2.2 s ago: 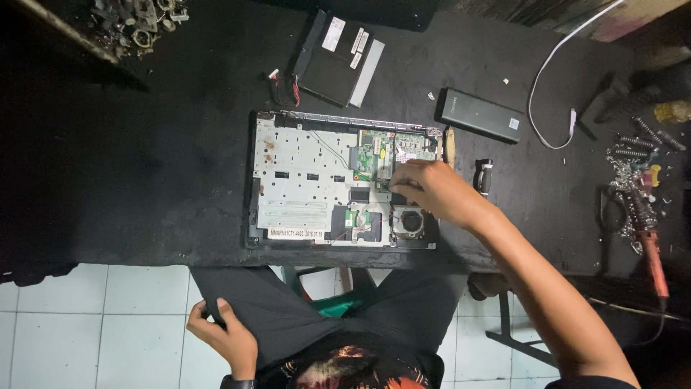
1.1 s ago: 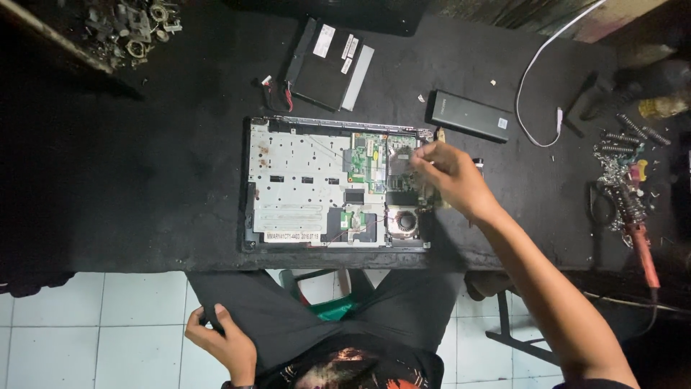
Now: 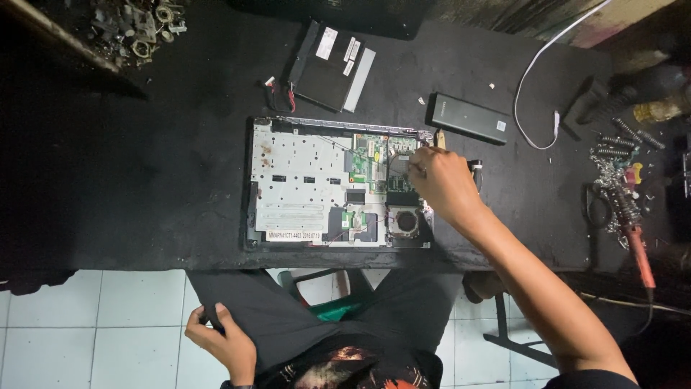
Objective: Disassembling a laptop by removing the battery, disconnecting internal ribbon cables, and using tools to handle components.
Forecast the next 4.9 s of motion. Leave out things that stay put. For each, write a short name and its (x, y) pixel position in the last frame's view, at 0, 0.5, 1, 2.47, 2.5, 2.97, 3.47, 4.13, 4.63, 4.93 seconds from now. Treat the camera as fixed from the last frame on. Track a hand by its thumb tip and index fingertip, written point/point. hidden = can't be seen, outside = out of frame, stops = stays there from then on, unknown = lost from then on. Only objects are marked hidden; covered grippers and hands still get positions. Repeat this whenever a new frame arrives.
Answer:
black laptop battery with red wires: (326, 68) (326, 68) (326, 68) (326, 68) (326, 68) (326, 68) (326, 69) (459, 73) (353, 280) (322, 284)
left hand: (219, 308)/(206, 310) (217, 310)/(206, 311) (216, 307)/(205, 310) (213, 305)/(201, 312) (212, 305)/(201, 313) (214, 304)/(203, 309) (216, 306)/(203, 311) (228, 297)/(220, 290) (318, 287)/(327, 277) (296, 272)/(307, 273)
right hand: (422, 168)/(417, 179) (425, 189)/(427, 192) (372, 322)/(366, 326) (483, 133)/(494, 115) (478, 134)/(487, 112) (368, 77)/(388, 41) (336, 84)/(360, 17) (470, 117)/(498, 112) (344, 360)/(332, 315) (339, 267)/(330, 248)

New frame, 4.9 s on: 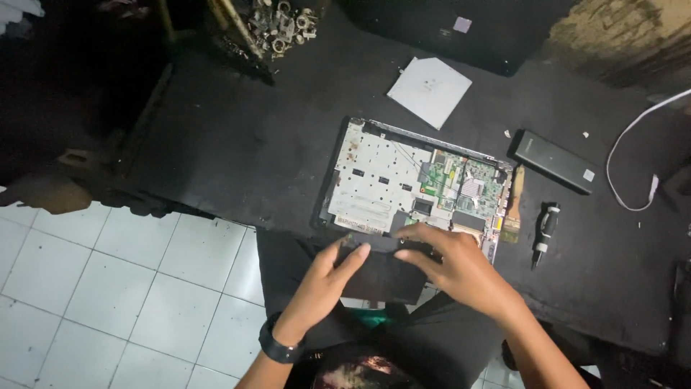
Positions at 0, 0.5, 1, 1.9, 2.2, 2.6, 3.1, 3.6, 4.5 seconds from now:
black laptop battery with red wires: (382, 268) (373, 192) (369, 194) (378, 197) stops
left hand: (364, 248)/(370, 255) (307, 208)/(308, 198) (335, 203)/(331, 191) (366, 197)/(365, 187) (411, 226)/(415, 194) stops
right hand: (401, 257)/(395, 240) (395, 177)/(388, 168) (386, 181)/(384, 167) (386, 197)/(394, 172) (461, 179)/(464, 180) (439, 185)/(441, 182) (432, 197)/(433, 198) stops

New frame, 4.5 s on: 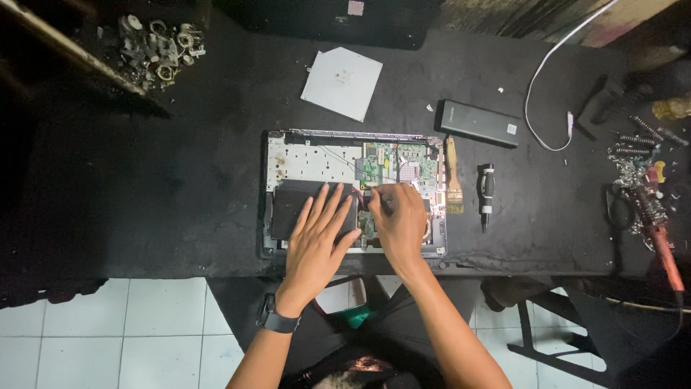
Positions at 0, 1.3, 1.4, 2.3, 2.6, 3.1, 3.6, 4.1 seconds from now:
left hand: (363, 233)/(354, 198) (363, 232)/(354, 198) (362, 232)/(354, 198) (364, 188)/(361, 183) stops

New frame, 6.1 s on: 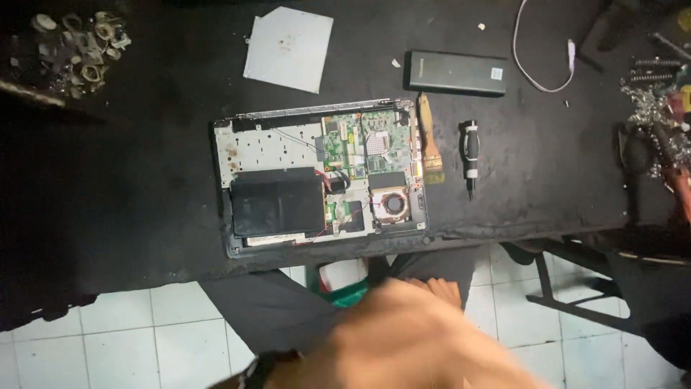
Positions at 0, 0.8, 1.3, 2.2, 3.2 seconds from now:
left hand: outside (230, 315)/(219, 309) (229, 315)/(217, 311) (224, 319)/(215, 308) (228, 315)/(219, 309)

